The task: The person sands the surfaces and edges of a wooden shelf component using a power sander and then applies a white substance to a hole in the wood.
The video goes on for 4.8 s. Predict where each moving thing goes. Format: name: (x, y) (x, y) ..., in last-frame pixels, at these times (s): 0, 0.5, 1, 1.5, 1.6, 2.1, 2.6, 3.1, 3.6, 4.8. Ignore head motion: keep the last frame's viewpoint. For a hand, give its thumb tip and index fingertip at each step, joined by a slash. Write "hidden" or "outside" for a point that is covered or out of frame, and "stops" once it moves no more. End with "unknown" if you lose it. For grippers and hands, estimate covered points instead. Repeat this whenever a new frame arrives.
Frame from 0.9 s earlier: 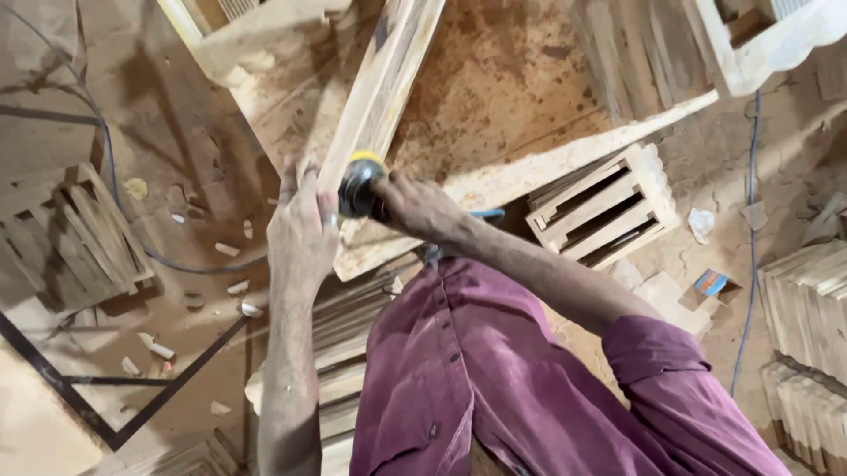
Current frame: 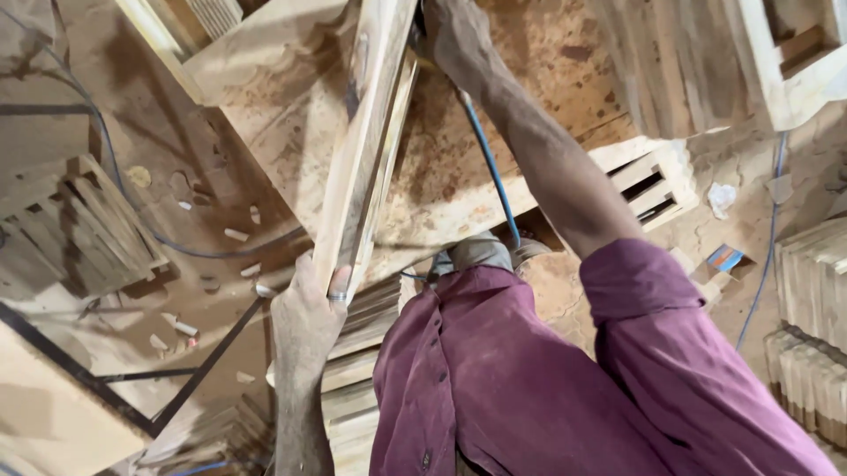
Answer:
slatted wooden shelf frame: (371, 126) (351, 201) (344, 173) (346, 127) (345, 129) (334, 179) (335, 141) (347, 87) (388, 135) (392, 142)
black and yellow power sander: (423, 33) (390, 193) (387, 140) (417, 38) (413, 41) (395, 220) (409, 133) (486, 23) (488, 94) (488, 94)
small white glue bottle: hidden hidden hidden hidden hidden hidden hidden outside outside (449, 66)
left hand: (343, 264)/(317, 256) (324, 250)/(302, 260) (309, 271)/(281, 276) (309, 269)/(286, 270) (312, 269)/(288, 271) (295, 268)/(266, 283) (286, 278)/(249, 290) (304, 244)/(255, 241) (397, 155)/(356, 152) (406, 172)/(378, 120)
right hand: (412, 41)/(428, 12) (379, 189)/(385, 164) (388, 152)/(397, 112) (417, 47)/(428, 23) (414, 31)/(421, 18) (405, 233)/(394, 214) (406, 141)/(401, 112) (471, 60)/(498, 20) (540, 2)/(550, 1) (476, 72)/(461, 50)

